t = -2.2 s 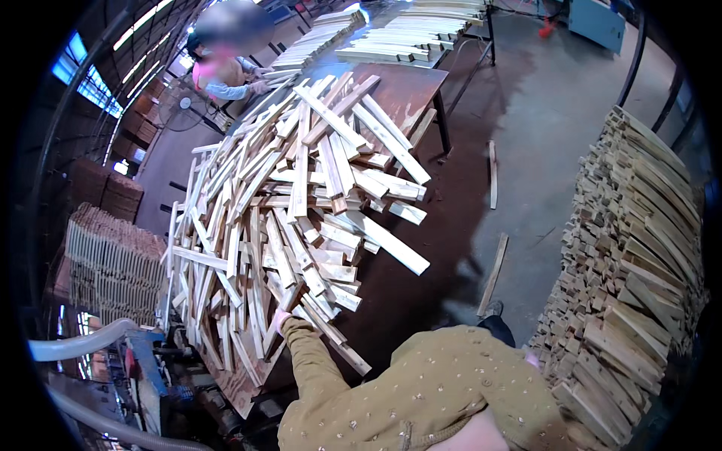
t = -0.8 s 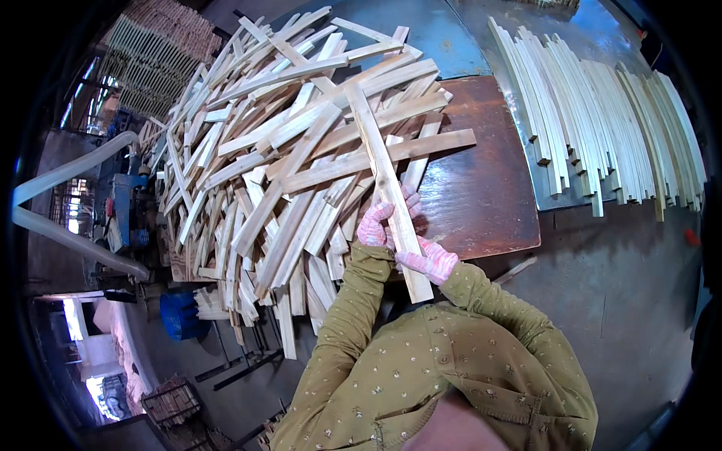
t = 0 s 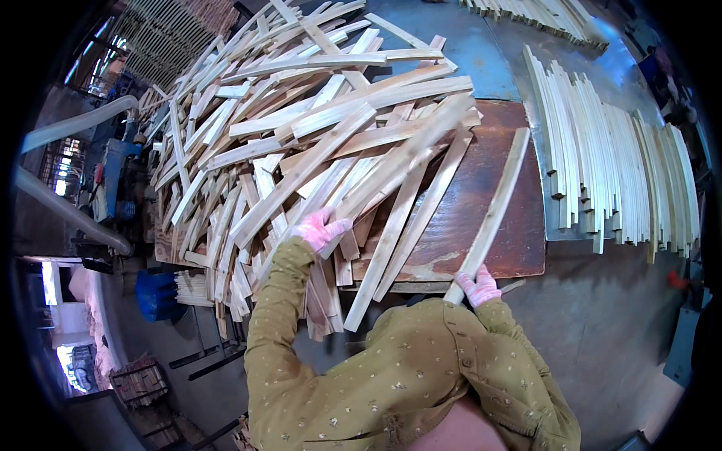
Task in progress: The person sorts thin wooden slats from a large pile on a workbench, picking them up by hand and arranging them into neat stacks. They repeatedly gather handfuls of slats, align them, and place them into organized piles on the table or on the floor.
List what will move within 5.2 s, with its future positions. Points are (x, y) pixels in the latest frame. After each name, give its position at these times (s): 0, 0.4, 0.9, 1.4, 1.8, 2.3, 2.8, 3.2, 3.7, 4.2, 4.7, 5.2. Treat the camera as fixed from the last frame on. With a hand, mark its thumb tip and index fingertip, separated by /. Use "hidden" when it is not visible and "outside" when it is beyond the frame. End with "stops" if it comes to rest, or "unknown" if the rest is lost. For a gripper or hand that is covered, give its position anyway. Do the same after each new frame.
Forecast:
pale wooden slat with a knot: (494, 214) (435, 199) stops
tan wooden slat: (395, 167) (395, 203) (454, 203) (458, 155) stops
cream wooden slat: (302, 173) (302, 173) (337, 142) (458, 188) (486, 178) (486, 178) (486, 178) (486, 178) (462, 187) (505, 197) (507, 196) (528, 207)
orange-tinted wooden slat: (367, 140) (367, 140) (367, 140) (367, 140) (367, 140) (367, 140) (367, 140) (367, 140) (387, 140) (405, 192) (489, 178) (489, 192)
left hand: (349, 221)/(343, 217) (399, 235)/(404, 244) (316, 197)/(302, 183) (412, 148)/(427, 149) (357, 184)/(415, 149) (373, 202)/(433, 167) (381, 206)/(452, 179) (400, 204)/(440, 183) (320, 162)/(316, 146) (361, 221)/(392, 238) (483, 265)/(477, 241) (493, 244)/(478, 208)
right hand: (457, 276)/(470, 264) (411, 226)/(402, 225) (446, 231)/(455, 222) (455, 220)/(469, 208) (482, 194)/(483, 172) (455, 216)/(457, 190) (477, 219)/(483, 208) (513, 216)/(523, 201) (433, 235)/(472, 206) (488, 215)/(490, 201) (476, 217)/(481, 202) (506, 225)/(518, 213)

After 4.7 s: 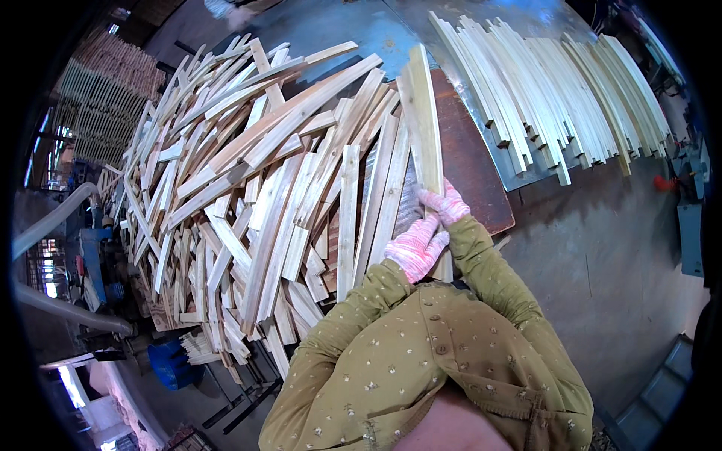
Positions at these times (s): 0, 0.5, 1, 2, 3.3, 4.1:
cream wooden slat: (434, 163) (468, 167) (453, 163) (455, 147) (447, 126) (448, 131)
orange-tinted wooden slat: (422, 152) (430, 165) (449, 174) (447, 150) (439, 130) (439, 134)
broad whitish wooden slat: (280, 231) (280, 231) (271, 236) (392, 225) stops
long pale pink wooden slat: (310, 106) (310, 106) (310, 106) (317, 107) (433, 131) (437, 145)
long salmon-brown wooden slat: (257, 130) (257, 130) (257, 130) (257, 130) (297, 108) (431, 124)
left hand: (443, 238)/(431, 217) (452, 214)/(425, 185) (278, 234)/(243, 224) (286, 163)/(255, 144) (257, 156)/(241, 146) (261, 165)/(241, 146)
right hand: (421, 194)/(424, 178) (459, 191)/(469, 175) (449, 195)/(456, 174) (450, 196)/(458, 175) (451, 196)/(476, 160) (441, 190)/(468, 154)

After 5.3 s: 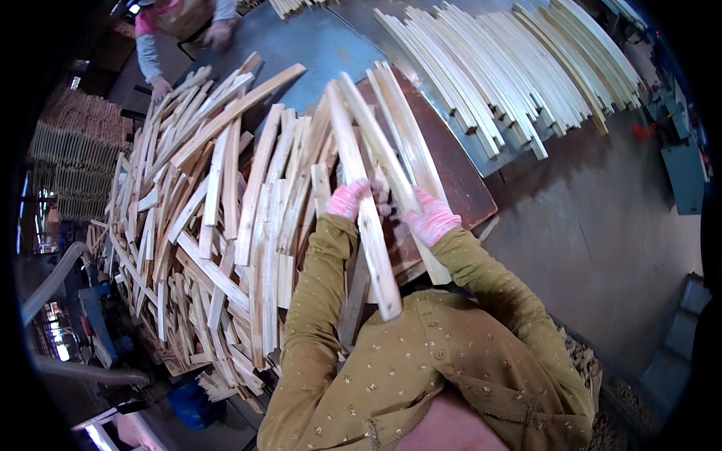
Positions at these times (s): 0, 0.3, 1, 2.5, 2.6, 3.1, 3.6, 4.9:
long salmon-brown wooden slat: (410, 151) (414, 158) (464, 104) (506, 53) (506, 53) (506, 53) (506, 53) (505, 39)
small bundle of pale slats: (361, 192) (358, 193) (364, 180) (427, 181) (441, 170) (434, 170) (430, 156) (427, 137)
left hand: (369, 182)/(378, 184) (368, 175)/(371, 179) (379, 174)/(375, 177) (430, 167)/(428, 170) (435, 166)/(436, 169) (438, 173)/(412, 190) (448, 184)/(400, 175) (446, 180)/(410, 160)
right hand: (404, 217)/(407, 195) (424, 210)/(443, 181) (482, 147)/(486, 125) (479, 201)/(459, 189) (477, 204)/(454, 193) (473, 205)/(455, 206) (446, 190)/(448, 177) (507, 86)/(513, 67)

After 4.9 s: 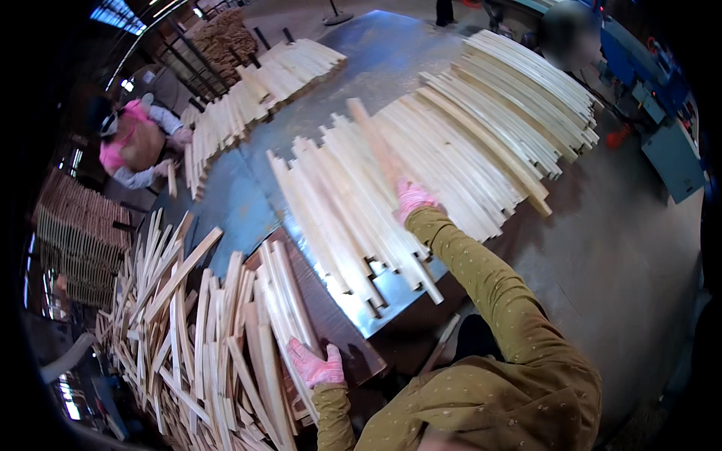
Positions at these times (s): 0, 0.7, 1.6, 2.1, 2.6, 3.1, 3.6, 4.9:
small bundle of pale slats: (291, 321) (298, 288) stops
wide batch of aligned pale slats: (344, 214) (348, 207) (323, 196) (325, 191) (308, 157) (452, 111) (467, 123) (492, 100)
left hand: (330, 344)/(290, 336) (341, 245)/(302, 256) (303, 230)/(291, 252) (278, 223)/(265, 225) (231, 180)/(231, 185) (400, 109)/(392, 122) (420, 138)/(388, 151) (500, 80)/(493, 97)
right hand: (397, 211)/(405, 179) (489, 164)/(490, 145) (312, 140)/(326, 128) (342, 174)/(349, 160) (321, 134)/(320, 111) (463, 75)/(473, 75) (482, 93)/(487, 88) (535, 131)/(524, 107)

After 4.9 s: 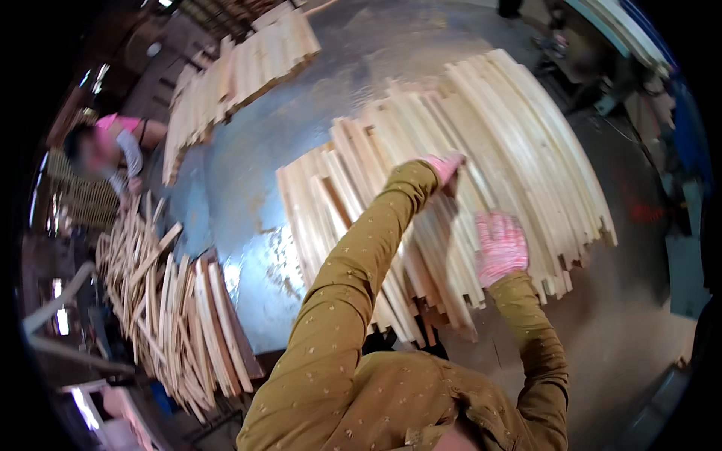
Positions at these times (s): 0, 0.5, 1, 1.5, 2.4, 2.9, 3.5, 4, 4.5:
wide batch of aligned pale slats: (406, 214) (418, 207) (484, 172) stops
narrow batch of aligned pale slats: (316, 231) (316, 252) (302, 250) (289, 247) (392, 208) (393, 201) (394, 203) (386, 218) (376, 211)
left hand: (460, 166)/(446, 181) (328, 247)/(309, 260) (333, 251)/(316, 256) (323, 259)/(321, 247) (407, 220)/(396, 204) (427, 213)/(373, 182) (456, 208)/(406, 178) (360, 221)/(337, 213) (370, 190)/(356, 192)
right hand: (479, 251)/(483, 212) (484, 244)/(500, 201) (368, 263)/(373, 230) (366, 245)/(381, 213) (412, 187)/(428, 177) (439, 188)/(444, 156) (472, 212)/(485, 186) (433, 196)/(451, 162) (402, 263)/(423, 213)

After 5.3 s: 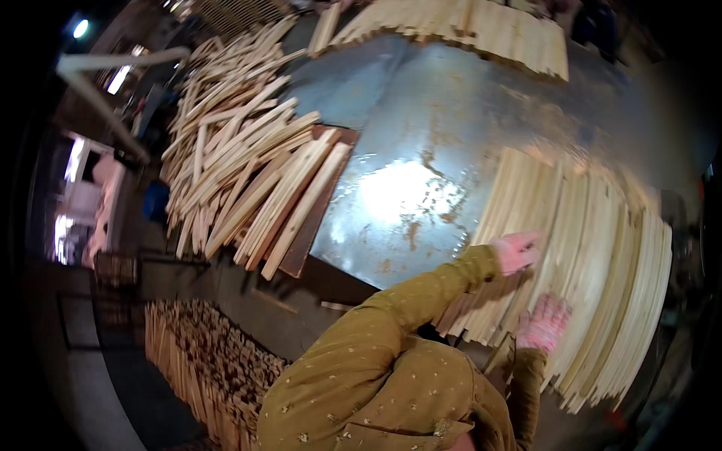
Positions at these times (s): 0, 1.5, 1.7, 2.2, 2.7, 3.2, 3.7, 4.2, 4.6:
broad whitish wooden slat: hidden (264, 213) (264, 213) (264, 213) (264, 213) (264, 213) (264, 213) (284, 198) (284, 198)
small bundle of pale slats: (293, 201) (308, 193) (308, 196) (314, 189) (322, 189) (378, 187) (373, 200) (379, 186) (379, 186)
single whitish wooden slat: hidden hidden hidden hidden hidden (419, 130) (419, 130) (423, 130) (445, 198)
left hand: (536, 258)/(537, 246) (306, 258)/(293, 223) (308, 255)/(296, 224) (308, 253)/(290, 219) (300, 198)/(320, 205) (359, 202)/(364, 208) (352, 196)/(356, 189) (245, 229)/(227, 210) (249, 238)/(233, 217)
right hand: (526, 315)/(546, 295) (310, 223)/(330, 215) (308, 224)/(327, 213) (325, 218)/(339, 212) (322, 193)/(337, 189) (381, 195)/(397, 197) (379, 207)/(397, 203) (443, 197)/(473, 180) (447, 284)/(468, 292)

